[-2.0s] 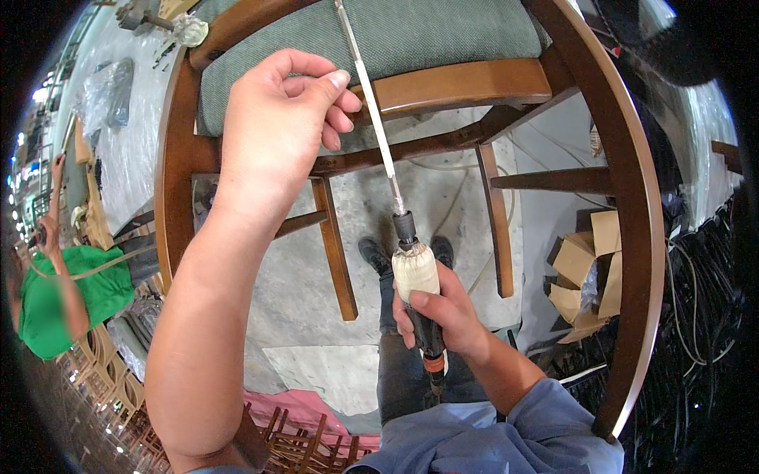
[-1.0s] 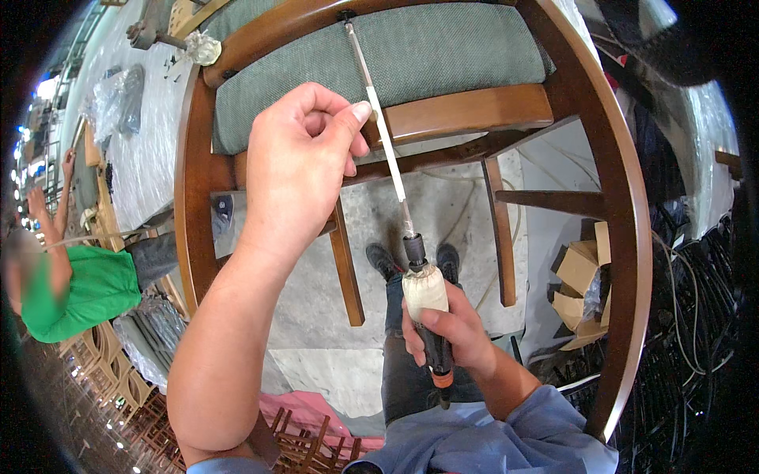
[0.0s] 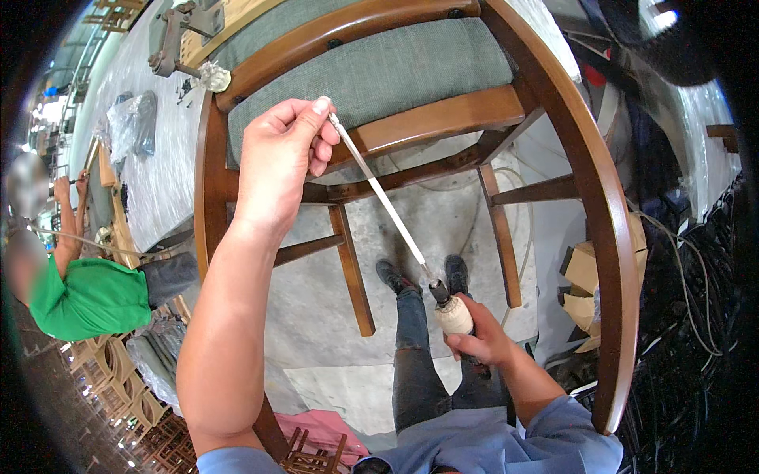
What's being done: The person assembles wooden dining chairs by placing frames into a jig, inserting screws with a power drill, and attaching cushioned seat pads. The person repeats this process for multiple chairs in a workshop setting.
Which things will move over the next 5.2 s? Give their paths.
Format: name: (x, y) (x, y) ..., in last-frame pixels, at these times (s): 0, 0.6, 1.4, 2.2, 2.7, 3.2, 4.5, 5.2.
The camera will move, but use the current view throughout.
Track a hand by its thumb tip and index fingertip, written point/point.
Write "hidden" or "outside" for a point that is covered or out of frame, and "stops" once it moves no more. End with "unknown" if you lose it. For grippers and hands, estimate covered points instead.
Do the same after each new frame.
power screwdriver with long bit: (453, 315) (480, 313) (337, 310) (324, 328) (334, 292) hidden hidden hidden
metal toggle clamp with wrapped handle: (176, 50) (176, 50) (176, 50) (176, 50) (176, 50) (176, 50) (246, 44) (177, 4)
left hand: (327, 102)/(335, 116) (370, 138)/(357, 165) (377, 140)/(364, 103) (379, 148)/(363, 108) (382, 147)/(369, 105) (372, 152)/(361, 109) outside (120, 30)/(141, 24)
right hand: (447, 341)/(441, 317) (477, 336)/(479, 311) (340, 325)/(333, 305) (314, 314)/(308, 303) (334, 299)/(329, 288) (572, 344)/(579, 331) unknown

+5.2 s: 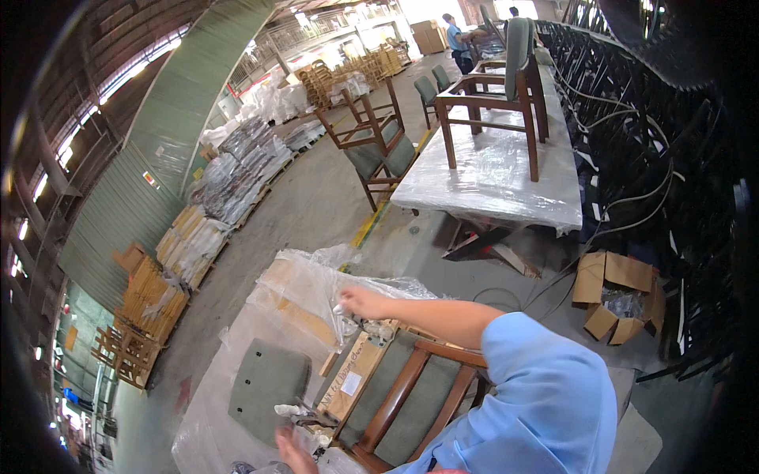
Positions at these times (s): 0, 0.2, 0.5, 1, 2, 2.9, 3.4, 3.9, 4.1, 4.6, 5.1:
wooden chair with green padded backrest: (439, 421) (436, 418) (446, 413) (495, 425) (613, 413) (546, 417) (520, 103) (423, 57) (406, 45) (367, 36) (357, 47)
left hand: (277, 434)/(291, 431) (328, 463)/(342, 462) (383, 468)/(395, 468) outside (559, 469)/(552, 469) (698, 335)/(658, 330) (529, 174)/(500, 178) (405, 100)/(395, 108) (367, 75)/(364, 84) (333, 58)/(322, 51) (338, 60)/(327, 50)
right hand: (345, 308)/(347, 301) (418, 345)/(426, 338) (437, 364)/(439, 364) (474, 370)/(476, 374) (643, 351)/(646, 353) unknown

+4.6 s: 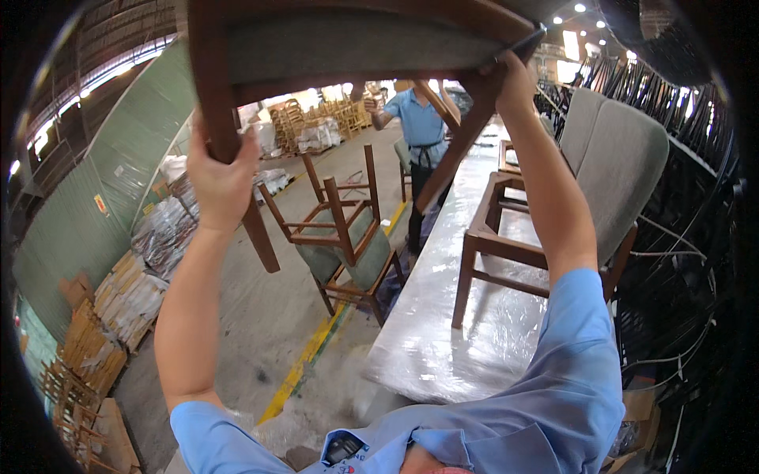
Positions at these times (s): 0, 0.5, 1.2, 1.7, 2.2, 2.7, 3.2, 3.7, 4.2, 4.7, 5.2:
wooden chair with green padded backrest: (362, 77) (361, 101) (392, 90) (335, 98) hidden hidden hidden hidden hidden hidden hidden
left hand: (249, 139)/(225, 115) (283, 128)/(266, 102) (319, 85)/(312, 71) (293, 317)/(288, 310) outside outside outside unknown
right hand: (492, 57)/(488, 52) (456, 94)/(459, 95) (468, 99)/(469, 103) (340, 111)/(337, 101) (347, 442)/(341, 446) outside outside unknown

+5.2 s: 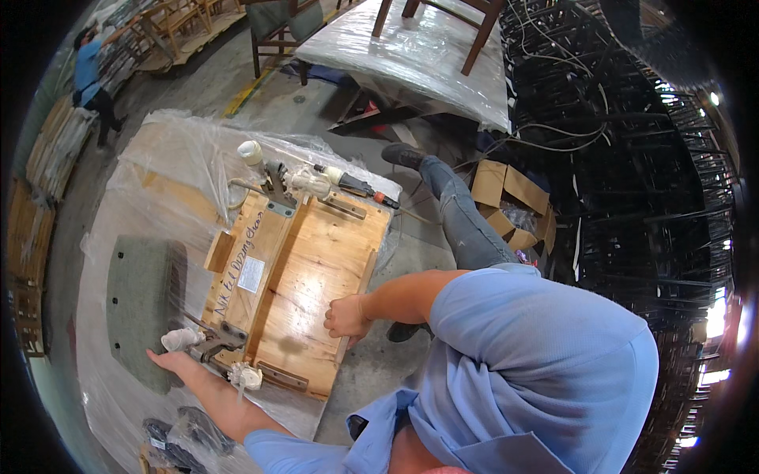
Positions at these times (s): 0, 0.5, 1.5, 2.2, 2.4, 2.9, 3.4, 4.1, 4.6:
green backrest cushion with three holes: (147, 308) (156, 309) (95, 431) (403, 468) (385, 369) (444, 343) (379, 322) (313, 292) (289, 283)
left hand: (145, 347)/(149, 338) (152, 356)/(152, 345) outside unknown
right hand: (352, 346)/(342, 330) (350, 343)/(341, 327) (346, 342)/(335, 326) (462, 336)/(401, 319) (459, 319)/(421, 311) (495, 348)/(473, 341) (420, 323)/(403, 322) (370, 264)/(374, 272) (348, 255)/(345, 260)

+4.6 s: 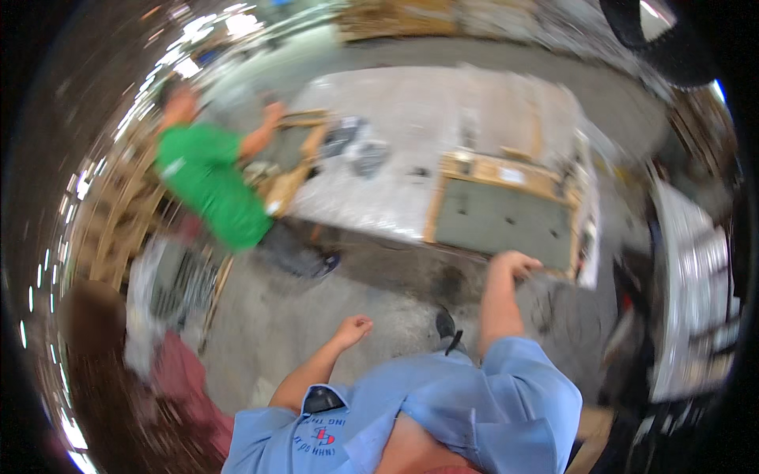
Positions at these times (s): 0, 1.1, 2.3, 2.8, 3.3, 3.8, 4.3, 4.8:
left hand: (371, 329)/(371, 328) outside outside outside outside outside outside outside
right hand: (534, 263)/(527, 269) (268, 447)/(277, 443) outside outside outside outside outside outside

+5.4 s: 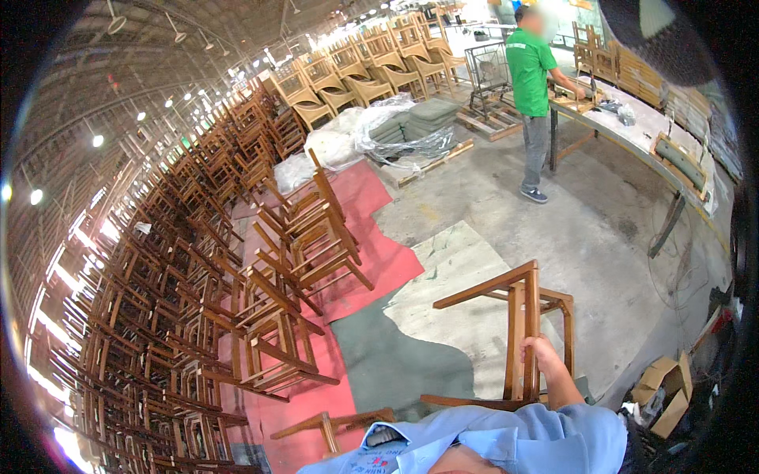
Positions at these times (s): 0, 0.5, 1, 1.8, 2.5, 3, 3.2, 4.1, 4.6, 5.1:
bare wooden chair frame: (334, 429) (429, 330) (486, 270) (468, 247) (468, 247) (468, 247) hidden hidden hidden hidden
bare wooden chair frame: (516, 338) (599, 300) (642, 279) (644, 257) (654, 245) (668, 240) (674, 226) (658, 207) (649, 208) (670, 177)
left hand: (356, 431)/(356, 432) (418, 363)/(414, 363) (469, 286)/(468, 286) (475, 291)/(472, 293) (491, 279)/(492, 281) (537, 228)/(535, 227) (576, 209)/(574, 202) (619, 183)/(616, 183) (619, 166)/(615, 166) (640, 142)/(637, 141)
right hand: (523, 343)/(523, 344) (616, 306)/(616, 307) (658, 281)/(657, 284) (660, 248)/(660, 250) (664, 238)/(664, 240) (675, 234)/(675, 238) (683, 226)/(682, 230) (677, 181)/(677, 190) (698, 206)/(703, 215) (693, 181)/(690, 192)

